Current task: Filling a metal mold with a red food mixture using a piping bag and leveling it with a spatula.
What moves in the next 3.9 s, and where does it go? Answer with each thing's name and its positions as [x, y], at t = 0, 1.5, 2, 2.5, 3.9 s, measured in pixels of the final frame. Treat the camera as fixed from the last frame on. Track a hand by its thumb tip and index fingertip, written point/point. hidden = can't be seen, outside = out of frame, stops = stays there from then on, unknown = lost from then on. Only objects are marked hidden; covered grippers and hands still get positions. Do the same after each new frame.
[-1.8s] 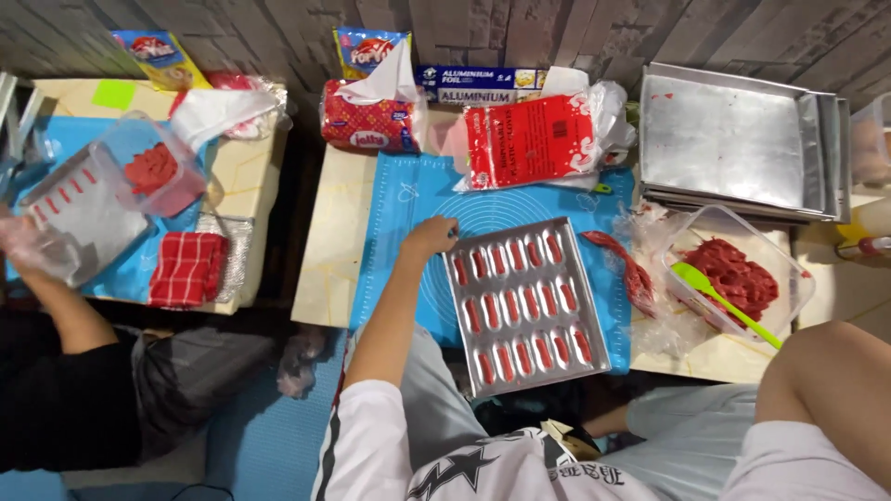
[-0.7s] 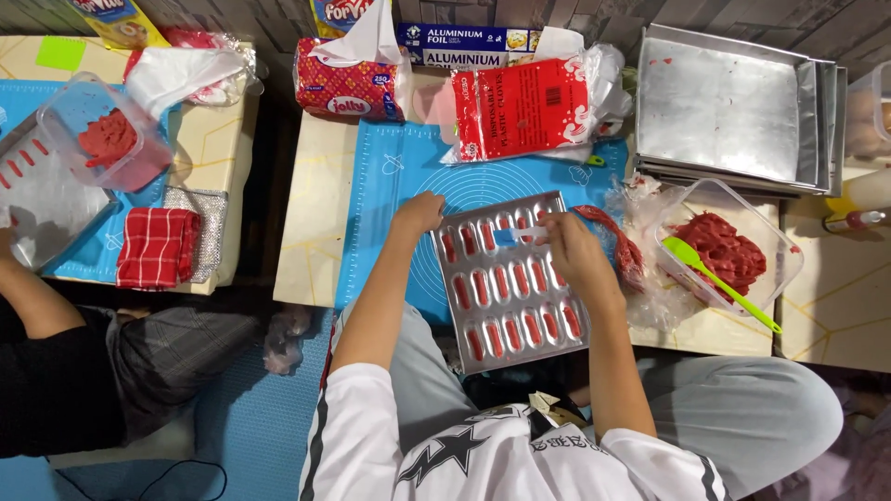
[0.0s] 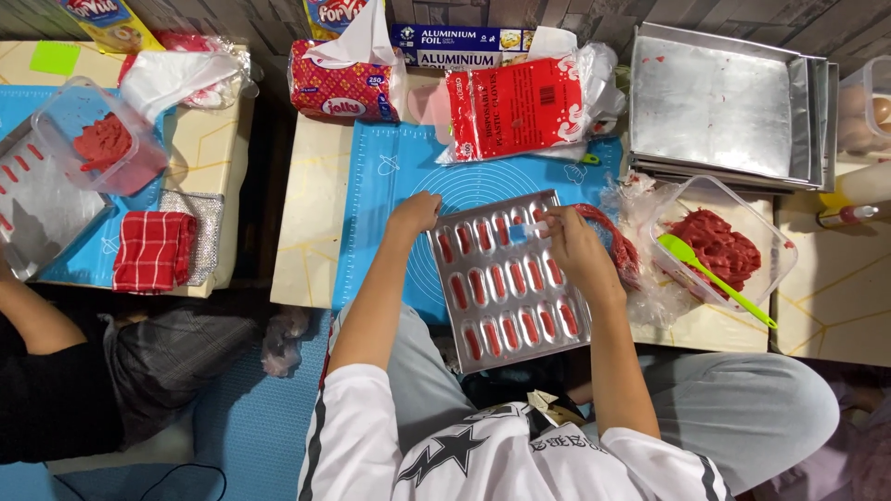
small blue spatula with clear handle: [533, 230] [545, 225] [554, 228] [543, 219] [548, 253]
left hand: [434, 214]/[433, 216] [434, 213]/[434, 215] [434, 213]/[434, 214] [434, 214]/[434, 214] [337, 288]/[341, 273]
right hand: [554, 224]/[548, 219] [588, 207]/[572, 209] [587, 212]/[576, 216] [561, 213]/[558, 210] [588, 252]/[575, 245]

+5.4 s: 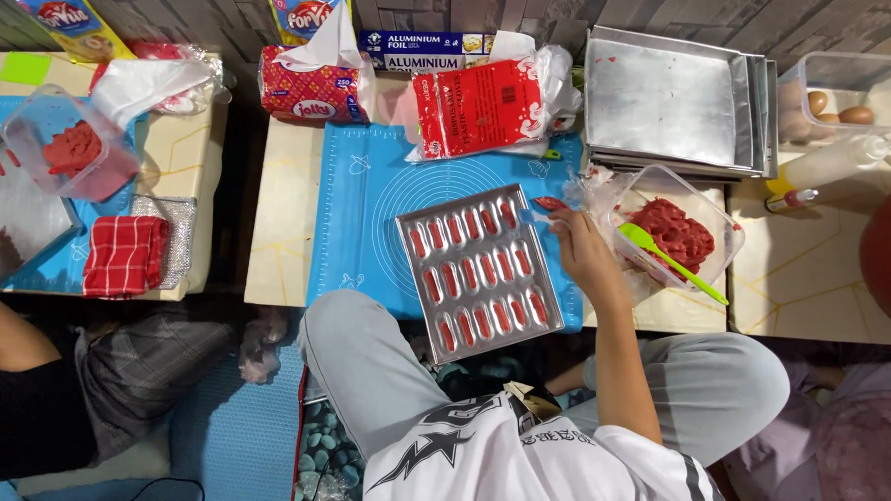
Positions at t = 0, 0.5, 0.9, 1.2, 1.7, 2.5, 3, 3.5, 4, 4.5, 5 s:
metal mold tray with oval cavities: [479, 273] [479, 273] [479, 273] [479, 273] [484, 271] [480, 269] [478, 267] [488, 252] [497, 188] [526, 193] [534, 215]
small blue spatula with clear handle: [542, 218] [538, 217] [535, 218] [540, 209] [534, 205] [552, 298] [563, 343] [585, 346] [664, 169] [595, 149] [671, 147]
right hand: [558, 224]/[551, 221] [558, 212]/[551, 214] [557, 215]/[549, 216] [563, 215]/[559, 210] [557, 212]/[546, 205] [600, 314]/[586, 301] [610, 364]/[597, 350] [676, 362]/[643, 338] [771, 181]/[741, 167] [690, 148]/[664, 134] [803, 163]/[770, 150]

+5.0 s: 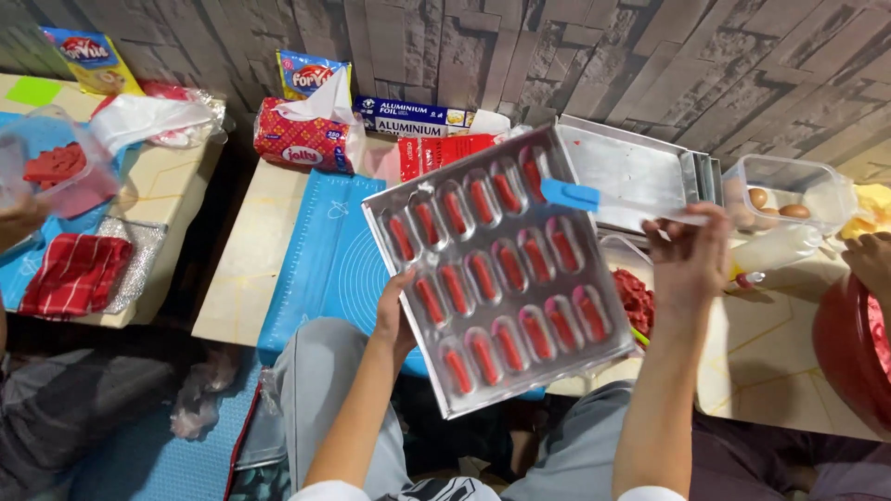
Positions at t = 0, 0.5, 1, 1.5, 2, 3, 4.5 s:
metal mold tray with oval cavities: [498, 269] [495, 280] [499, 286] [497, 284] [496, 290] [447, 288] [453, 297]
small blue spatula with clear handle: [615, 205] [594, 236] [592, 234] [589, 241] [595, 238] [604, 250] [497, 237]
left hand: [406, 272]/[422, 270] [413, 274]/[418, 292] [430, 274]/[442, 293] [436, 272]/[451, 292] [435, 276]/[451, 298] [388, 269]/[402, 263] [388, 255]/[379, 269]
right hand: [722, 221]/[695, 211] [630, 260]/[632, 252] [625, 261]/[626, 254] [620, 262]/[622, 258] [621, 262]/[623, 259] [635, 243]/[646, 250] [523, 225]/[521, 219]

